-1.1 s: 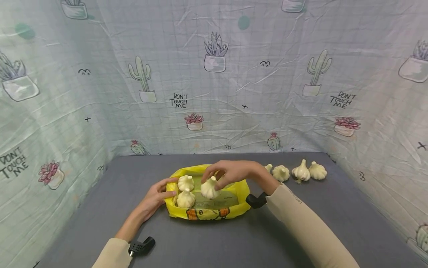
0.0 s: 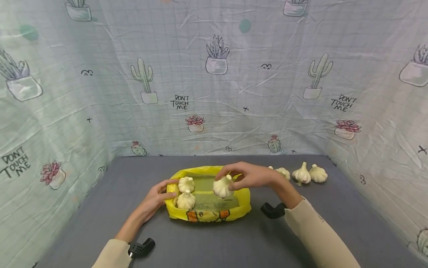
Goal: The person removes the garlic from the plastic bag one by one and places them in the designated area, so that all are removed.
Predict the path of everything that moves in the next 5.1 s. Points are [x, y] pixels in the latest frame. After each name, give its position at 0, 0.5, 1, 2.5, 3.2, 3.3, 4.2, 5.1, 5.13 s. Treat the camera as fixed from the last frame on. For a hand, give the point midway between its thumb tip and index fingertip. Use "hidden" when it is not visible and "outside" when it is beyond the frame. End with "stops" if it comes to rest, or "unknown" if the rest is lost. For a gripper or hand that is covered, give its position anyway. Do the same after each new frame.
white garlic bulb: [223, 188] [232, 188] [240, 188] [259, 190] [265, 190] [266, 190] [268, 193] stops
right hand: [220, 185] [230, 187] [237, 186] [257, 188] [264, 187] [265, 187] [267, 190] stops

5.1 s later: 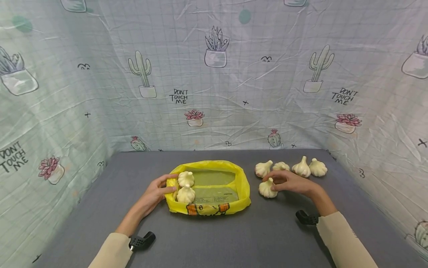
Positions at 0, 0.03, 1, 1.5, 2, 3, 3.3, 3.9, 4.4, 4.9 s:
right hand: [266, 185] [266, 185] [266, 185] [267, 186] [267, 186] [270, 179] [271, 176] [266, 174] [261, 175] [245, 171]

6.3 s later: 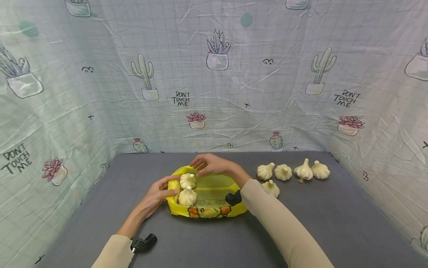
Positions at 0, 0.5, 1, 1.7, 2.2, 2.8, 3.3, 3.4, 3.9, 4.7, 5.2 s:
white garlic bulb: [188, 182] [188, 181] [188, 184] [189, 185] [190, 184] [191, 178] [193, 174] [194, 174] [199, 172] [214, 175] [229, 177]
right hand: [191, 171] [186, 177] [185, 181] [184, 184] [184, 183] [185, 176] [186, 173] [186, 173] [192, 172] [208, 174] [224, 179]

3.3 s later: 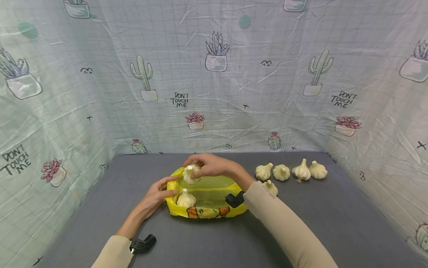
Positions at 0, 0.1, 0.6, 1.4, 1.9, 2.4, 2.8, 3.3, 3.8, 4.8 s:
white garlic bulb: [192, 174] [193, 174] [198, 173] [213, 175] [228, 177] [244, 176] [256, 175] [270, 173] [281, 173] [290, 181]
right hand: [185, 173] [185, 173] [191, 173] [207, 174] [222, 179] [238, 179] [250, 177] [264, 174] [275, 173] [285, 181]

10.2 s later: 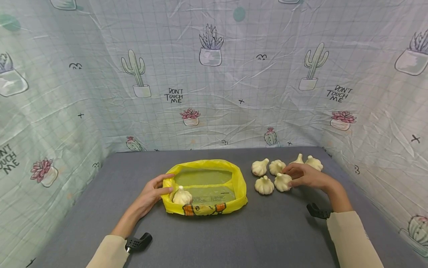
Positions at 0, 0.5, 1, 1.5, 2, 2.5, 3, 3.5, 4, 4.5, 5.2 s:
right hand: [284, 179] [286, 176] [283, 169] [272, 167] [260, 170] [241, 169] [216, 170] [197, 173] [182, 186] [176, 194] [176, 198]

